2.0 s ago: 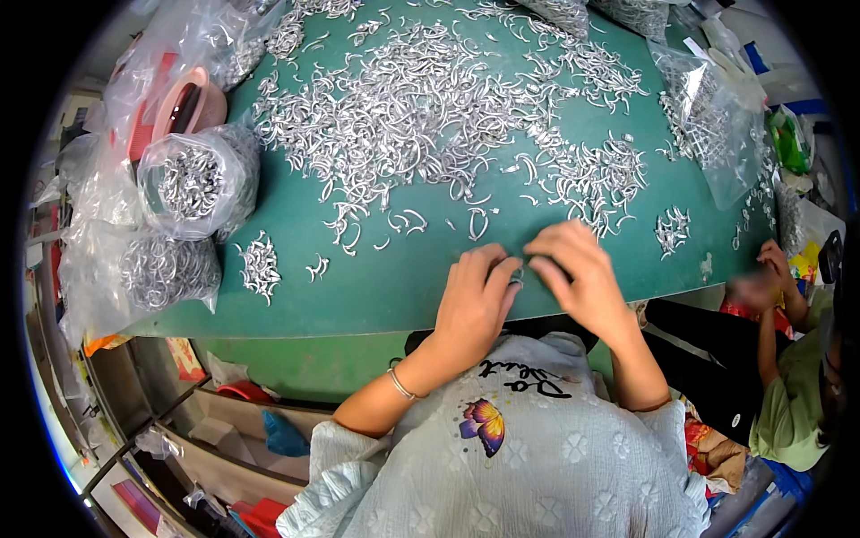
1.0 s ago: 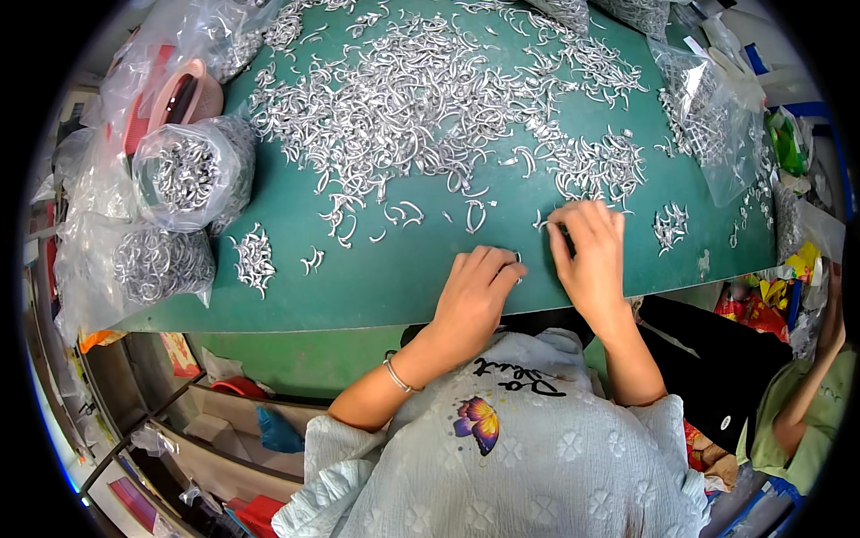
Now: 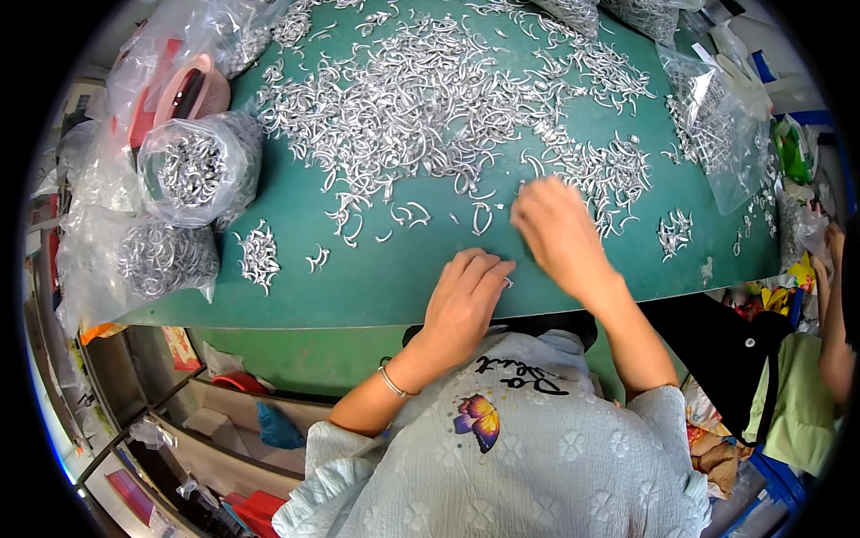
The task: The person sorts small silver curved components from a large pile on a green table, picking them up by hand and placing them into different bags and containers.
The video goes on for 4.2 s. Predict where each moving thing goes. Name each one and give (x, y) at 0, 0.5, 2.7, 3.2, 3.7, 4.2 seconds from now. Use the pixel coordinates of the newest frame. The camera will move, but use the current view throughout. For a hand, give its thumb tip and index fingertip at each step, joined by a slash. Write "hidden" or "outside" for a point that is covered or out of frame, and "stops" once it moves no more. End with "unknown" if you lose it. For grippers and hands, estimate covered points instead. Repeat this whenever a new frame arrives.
medium pile of silver curved components: (605, 175) (605, 175) (598, 150) (585, 152) stops
left hand: (500, 286)/(511, 266) (491, 292)/(502, 263) (454, 296)/(474, 272) (455, 291)/(463, 267) (461, 288)/(452, 248) (446, 291)/(452, 273)
right hand: (518, 221)/(519, 217) (510, 238)/(512, 233) (534, 181)/(533, 165) (463, 179)/(463, 169) (476, 220)/(472, 202) (458, 221)/(447, 207)

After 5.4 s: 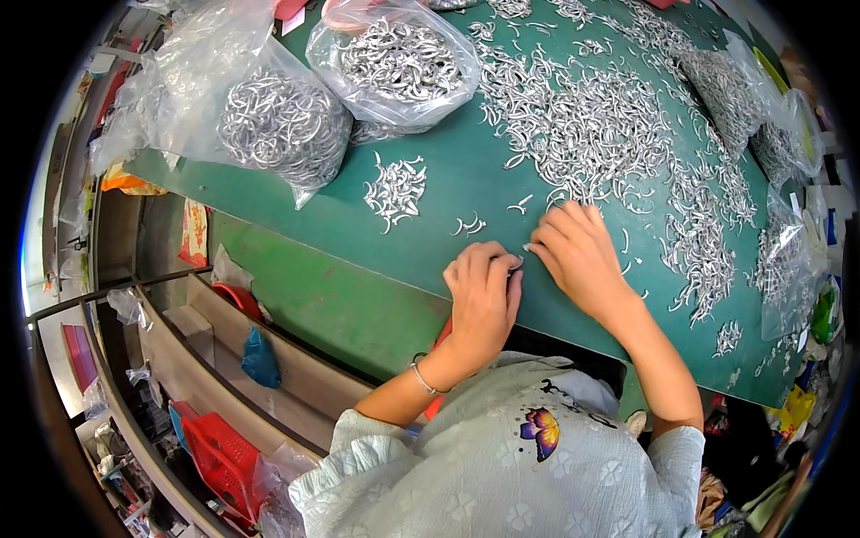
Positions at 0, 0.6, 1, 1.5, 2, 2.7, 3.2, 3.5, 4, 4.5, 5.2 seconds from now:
large pile of silver curved components: (589, 124) (589, 124) (589, 124) (589, 124) (581, 121) (585, 117) (577, 110) (567, 113) stops
small bunch of silver curved components: (516, 268) (521, 262) (500, 254) (472, 245) (445, 237) stops
left hand: (513, 277)/(513, 256) (540, 298)/(534, 242) (493, 247)/(490, 228) (485, 221)/(492, 192) (553, 219)/(573, 192) (514, 170)/(541, 137) (559, 188)/(569, 175) (561, 263)/(573, 251) (569, 293)/(584, 281) (546, 301)/(563, 285) (515, 284)/(531, 268)
right hand: (535, 253)/(535, 241) (570, 266)/(566, 242) (593, 250)/(598, 221) (619, 224)/(622, 201) (601, 233)/(595, 218) (650, 266)/(653, 254) (615, 202)/(619, 196) (600, 275)/(606, 259) (642, 253)/(644, 242) (579, 282)/(583, 271) (588, 272)/(595, 254)

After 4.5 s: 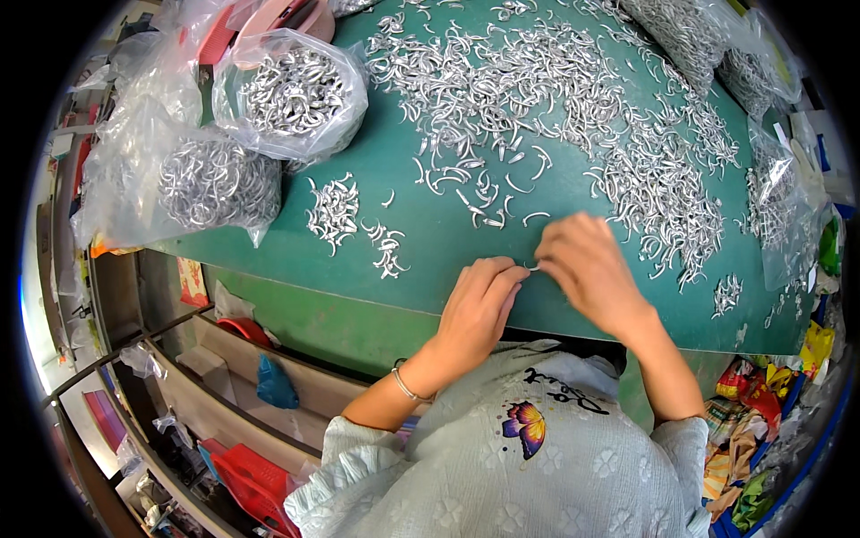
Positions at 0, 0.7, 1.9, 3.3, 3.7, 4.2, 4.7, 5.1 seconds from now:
left hand: (513, 289)/(525, 271) (477, 277)/(486, 259) (486, 274)/(479, 248) (461, 265)/(462, 252) (476, 269)/(474, 244) (476, 265)/(474, 239) (447, 268)/(429, 241) (400, 283)/(392, 257)
right hand: (544, 264)/(544, 252) (548, 253)/(551, 233) (507, 270)/(501, 255) (514, 255)/(509, 247) (532, 209)/(534, 196) (512, 248)/(510, 228) (558, 232)/(557, 217) (433, 280)/(427, 258)

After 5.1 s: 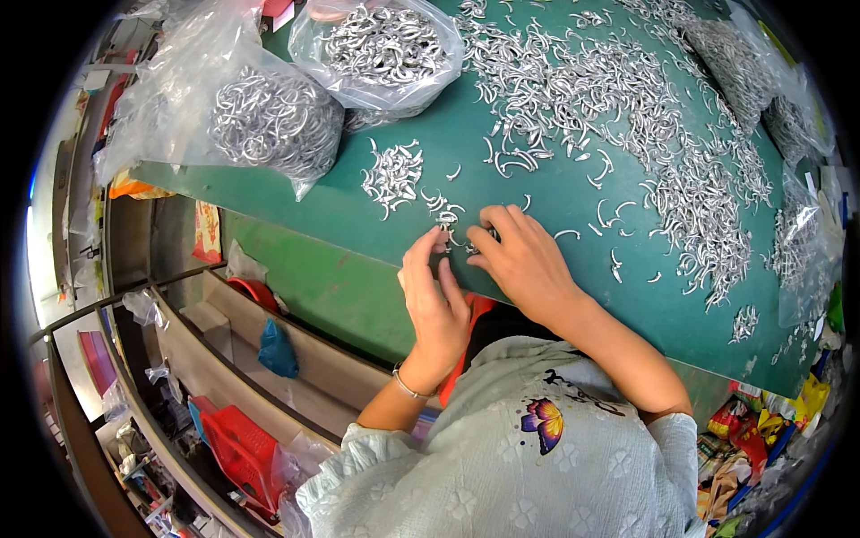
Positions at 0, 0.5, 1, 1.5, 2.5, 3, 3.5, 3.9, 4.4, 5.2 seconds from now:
large pile of silver curved components: (567, 83) (567, 83) (567, 83) (567, 83) (567, 83) (564, 88) (577, 90) (585, 98) (573, 84) (576, 90)
medium pile of silver curved components: (701, 218) (701, 218) (701, 218) (701, 218) (701, 184) (709, 172) (719, 178) (742, 229) (762, 246) (760, 241)
left hand: (446, 262)/(445, 233) (479, 271)/(483, 244) (494, 279)/(507, 257) (617, 341)/(640, 334) (658, 207)/(683, 198) (636, 95)/(645, 75) (601, 70)/(606, 45) (617, 77)/(626, 55) (649, 147)/(663, 119) (627, 302)/(670, 289)
right hand: (480, 263)/(478, 240) (507, 281)/(506, 257) (575, 306)/(581, 295) (716, 322)/(729, 322) (687, 271)/(722, 230) (731, 200)/(739, 188) (674, 203)/(685, 176) (733, 260)/(733, 251) (672, 179)/(684, 148) (704, 268)/(710, 252)

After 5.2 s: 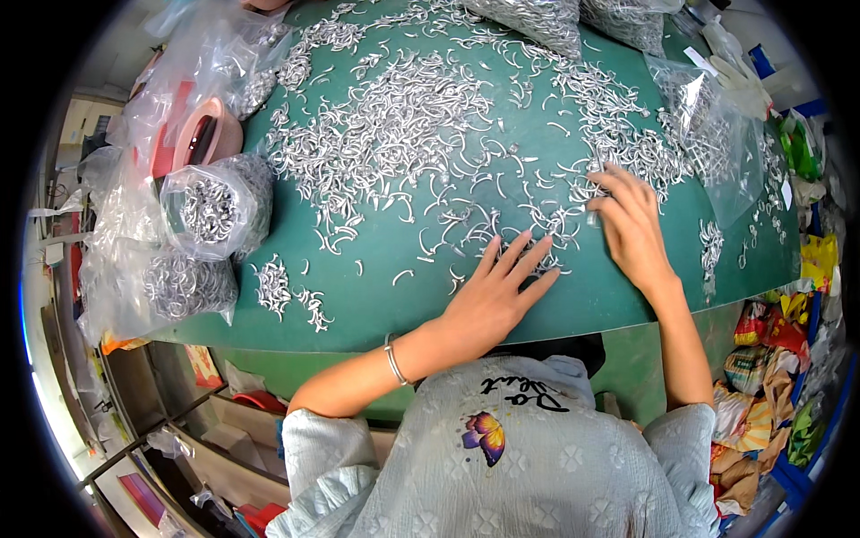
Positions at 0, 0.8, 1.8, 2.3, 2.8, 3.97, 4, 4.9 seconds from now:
medium pile of silver curved components: (642, 159) (616, 175) stops
left hand: (516, 299)/(552, 267) (484, 302)/(509, 267) (458, 293)/(459, 267) (448, 298)/(446, 275) (457, 301)/(459, 288) (469, 304)/(454, 265) (469, 304)/(453, 265) (464, 317)/(447, 271)
right hand: (593, 223)/(589, 205) (555, 254)/(544, 220) (494, 201)/(496, 189) (485, 252)/(487, 245) (504, 177)/(502, 169) (496, 243)/(498, 229) (495, 243)/(497, 232) (507, 301)/(503, 274)

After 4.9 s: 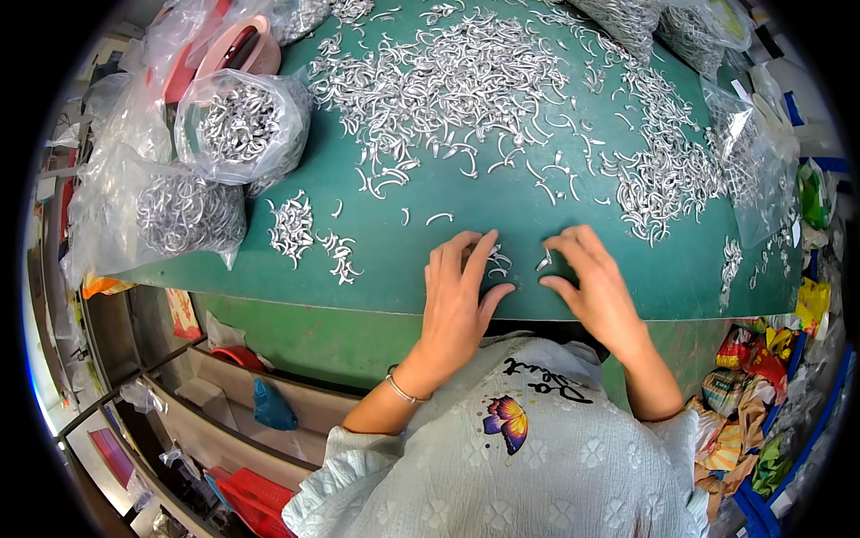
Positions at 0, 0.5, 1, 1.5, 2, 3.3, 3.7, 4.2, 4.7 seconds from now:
small bunch of silver curved components: (497, 261) (489, 254) (491, 253) (498, 266) (489, 260) (509, 266) (512, 265) (516, 263) hidden
left hand: (504, 288)/(499, 236) (492, 277)/(497, 256) (492, 273)/(497, 256) (508, 281)/(506, 246) (498, 274)/(498, 262) (513, 276)/(512, 262) (514, 274)/(517, 259) (526, 285)/(534, 252) (512, 280)/(521, 268)
right hand: (551, 277)/(554, 249) (696, 270)/(700, 268) (563, 170)/(569, 166) (580, 209)/(583, 199) (609, 258)/(615, 255) (622, 220)/(633, 215) (626, 224)/(636, 224) (556, 276)/(559, 268) (665, 255)/(668, 255)

